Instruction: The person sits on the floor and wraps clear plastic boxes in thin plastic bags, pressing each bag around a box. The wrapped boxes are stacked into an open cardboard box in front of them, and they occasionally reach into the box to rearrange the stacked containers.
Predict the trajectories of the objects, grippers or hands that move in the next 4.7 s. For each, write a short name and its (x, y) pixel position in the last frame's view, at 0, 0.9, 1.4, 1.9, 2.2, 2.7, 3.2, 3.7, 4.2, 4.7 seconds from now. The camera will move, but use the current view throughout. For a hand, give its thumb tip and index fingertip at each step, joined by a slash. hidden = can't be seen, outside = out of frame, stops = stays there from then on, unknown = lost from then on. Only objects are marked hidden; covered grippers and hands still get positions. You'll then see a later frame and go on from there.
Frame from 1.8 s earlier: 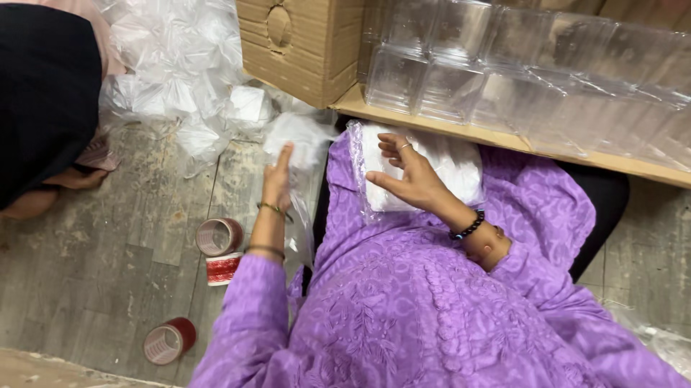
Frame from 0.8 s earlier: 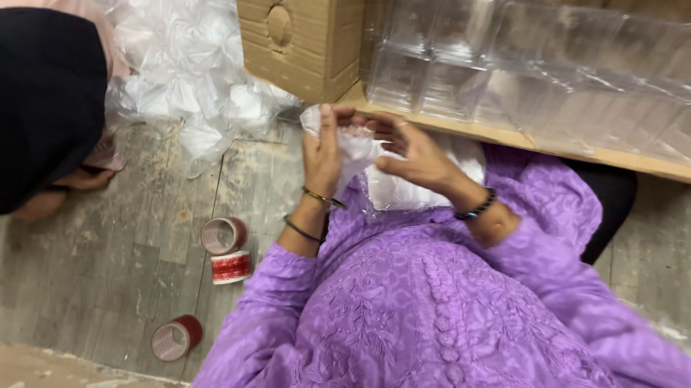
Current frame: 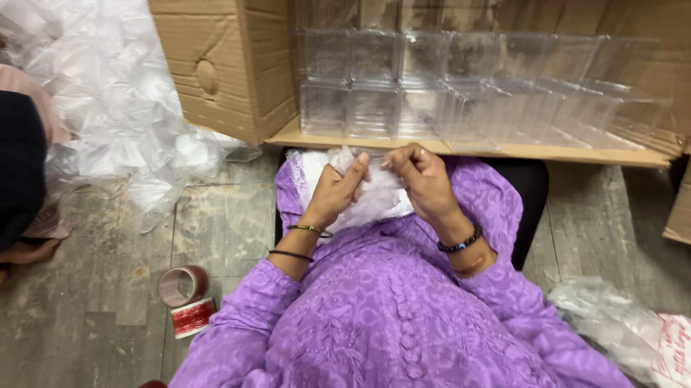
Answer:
thin clear plastic bag: (369, 189) (460, 142) (439, 173) (323, 208) (225, 231) (205, 224) (264, 116) (275, 119) (265, 165) (284, 188)
clear plastic box: hidden hidden hidden hidden (636, 128) (617, 109) (404, 56) (382, 71) (388, 125) hidden
left hand: (363, 158)/(366, 180) (445, 110)/(451, 105) (424, 137)/(420, 153) (294, 229)/(296, 209) (201, 217)/(217, 227) (230, 188)/(209, 206) (343, 77)/(309, 75) (348, 80)/(318, 73) (346, 144)/(313, 126) (327, 162)/(315, 158)
right hand: (396, 156)/(394, 162) (519, 115)/(515, 121) (488, 147)/(482, 154) (395, 175)/(398, 170) (605, 128)/(627, 125) (607, 98)/(629, 89) (384, 72)/(400, 27) (374, 98)/(381, 46) (386, 149)/(387, 105) (344, 6)/outside

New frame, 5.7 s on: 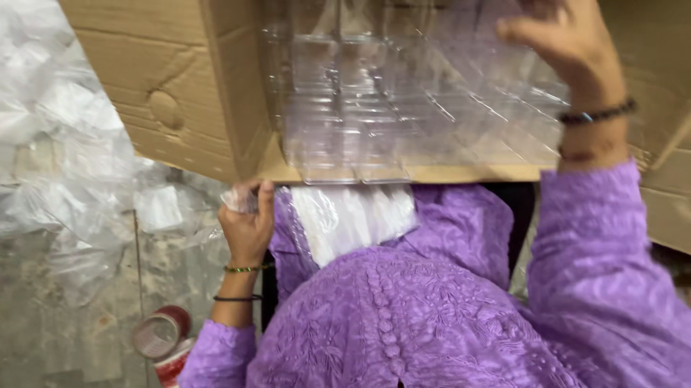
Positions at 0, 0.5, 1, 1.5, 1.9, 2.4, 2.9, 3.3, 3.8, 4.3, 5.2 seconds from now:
thin clear plastic bag: (229, 216) (259, 204) (264, 232) (263, 234) (261, 236) (258, 235) (255, 225) (243, 165) (325, 180) (327, 224) (323, 256)
clear plastic box: hidden hidden hidden hidden hidden hidden outside (310, 70) (369, 183) (374, 211) (363, 211)
left hand: (268, 183)/(264, 185) (307, 177)/(281, 160) (308, 190)/(304, 192) (310, 192)/(305, 199) (308, 194)/(305, 202) (307, 190)/(304, 198) (304, 181)/(301, 191) (286, 178)/(259, 126) (372, 205)/(347, 133) (384, 241)/(366, 164) (353, 179)/(370, 167)
right hand: (512, 56)/(520, 16) (434, 136)/(424, 102) outside outside outside outside outside (336, 115)/(340, 31) (377, 207)/(393, 146) (380, 244)/(399, 188) (386, 247)/(385, 198)

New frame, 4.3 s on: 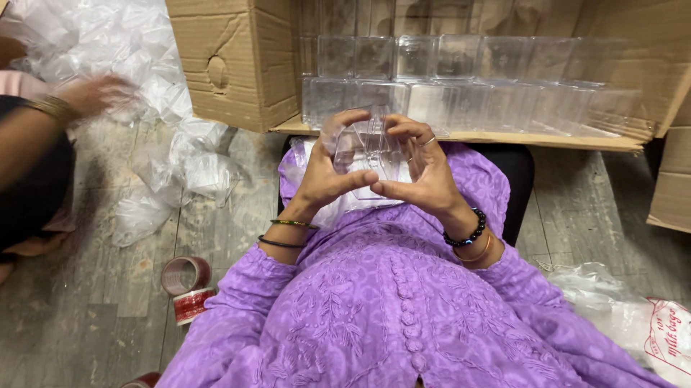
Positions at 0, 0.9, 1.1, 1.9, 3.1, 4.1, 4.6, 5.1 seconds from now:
thin clear plastic bag: (329, 162) (331, 214) (338, 162) (274, 159) (285, 158) (263, 169) (274, 124) (314, 137)
clear plastic box: (370, 153) (367, 170) (376, 160) (496, 110) hidden hidden hidden hidden
clear plastic box: hidden hidden hidden hidden hidden (324, 32) (321, 90) (357, 132)
left hand: (376, 177)/(367, 116) (358, 136)/(380, 142) (368, 162)/(365, 122) (331, 124)/(298, 118) (321, 135)/(300, 124) (285, 156)/(282, 152) (299, 136)/(291, 94) (360, 147)/(344, 92)
right hand: (376, 188)/(392, 132) (385, 202)/(385, 152) (385, 193)/(388, 146) (474, 115)/(525, 89) (403, 84)/(426, 36) (306, 39)/outside (344, 80)/(346, 53) (359, 166)/(369, 106)

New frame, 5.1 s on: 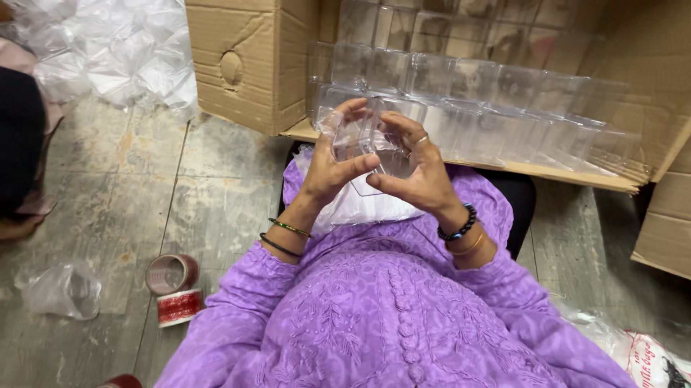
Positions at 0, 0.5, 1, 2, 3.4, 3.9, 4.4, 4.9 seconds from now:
thin clear plastic bag: (329, 145) (353, 215) (379, 164) (346, 141) (352, 153) (363, 162) (363, 192) (316, 118)
clear plastic box: (373, 145) (392, 178) (410, 171) (358, 162) (362, 153) (361, 156) (347, 205) (295, 124)
left hand: (376, 162)/(363, 103) (365, 136)/(400, 164) (403, 184)/(387, 140) (319, 98)/(342, 77) (368, 156)/(365, 152) (370, 158)/(369, 156) (333, 216)/(335, 224) (318, 90)/(322, 87)
right hand: (372, 180)/(388, 120) (396, 208)/(397, 155) (406, 196)/(420, 157) (355, 193)/(359, 184) (388, 156)/(386, 153) (392, 149)/(391, 160) (387, 181)/(388, 191) (366, 94)/(372, 94)

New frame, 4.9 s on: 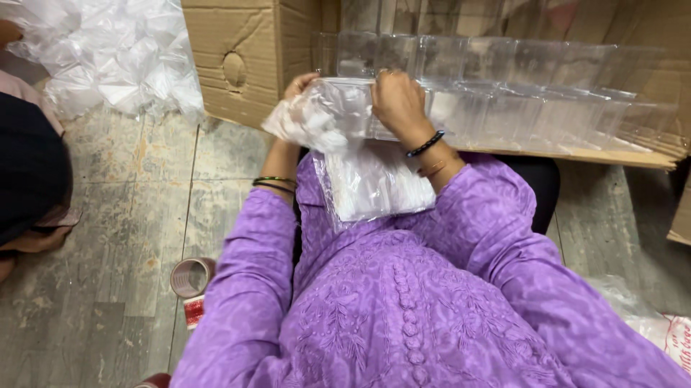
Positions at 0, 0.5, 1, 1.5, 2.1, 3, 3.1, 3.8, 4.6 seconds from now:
thin clear plastic bag: (324, 113) (331, 154) (334, 186) (246, 189) (164, 136) stops
pack of plastic bags: (378, 183) (378, 183) (378, 183) (378, 183) (375, 183) (344, 199) (343, 199) (336, 203) (337, 200)
clear plastic box: (302, 121) (325, 181) (333, 193) (246, 189) (162, 136) stops
left hand: (325, 83)/(329, 80) (311, 127)/(319, 126) (305, 170)/(323, 172) (234, 196)/(250, 200) (296, 164)/(295, 179) (318, 198)/(287, 165) (349, 202)/(317, 162) (371, 218)/(335, 172) (384, 217)/(336, 163)
right hand: (374, 84)/(381, 84) (372, 115)/(375, 122) (357, 152)/(355, 155) (358, 172)/(360, 168) (426, 179)/(438, 169) (390, 168)/(391, 164) (378, 168)/(380, 166) (370, 175)/(374, 171) (380, 169)/(382, 161)

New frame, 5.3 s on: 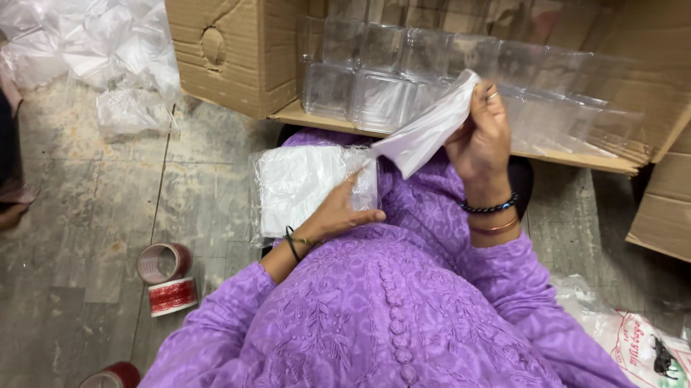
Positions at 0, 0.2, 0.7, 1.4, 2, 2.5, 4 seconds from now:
thin clear plastic bag: (430, 127) (399, 147) (380, 114) (398, 183) (370, 170) (371, 147) (367, 171)
left hand: (379, 215)/(367, 167) (359, 153)/(409, 149) (370, 120)/(395, 112) (376, 119)/(384, 107) (357, 112)/(365, 145) (367, 120)/(371, 128) (375, 147)/(365, 160)
right hand: (481, 87)/(475, 89) (451, 118)/(447, 121) (408, 179)/(410, 171) (394, 150)/(400, 138) (373, 131)/(369, 131) (396, 107)/(394, 138) (400, 149)/(396, 147)

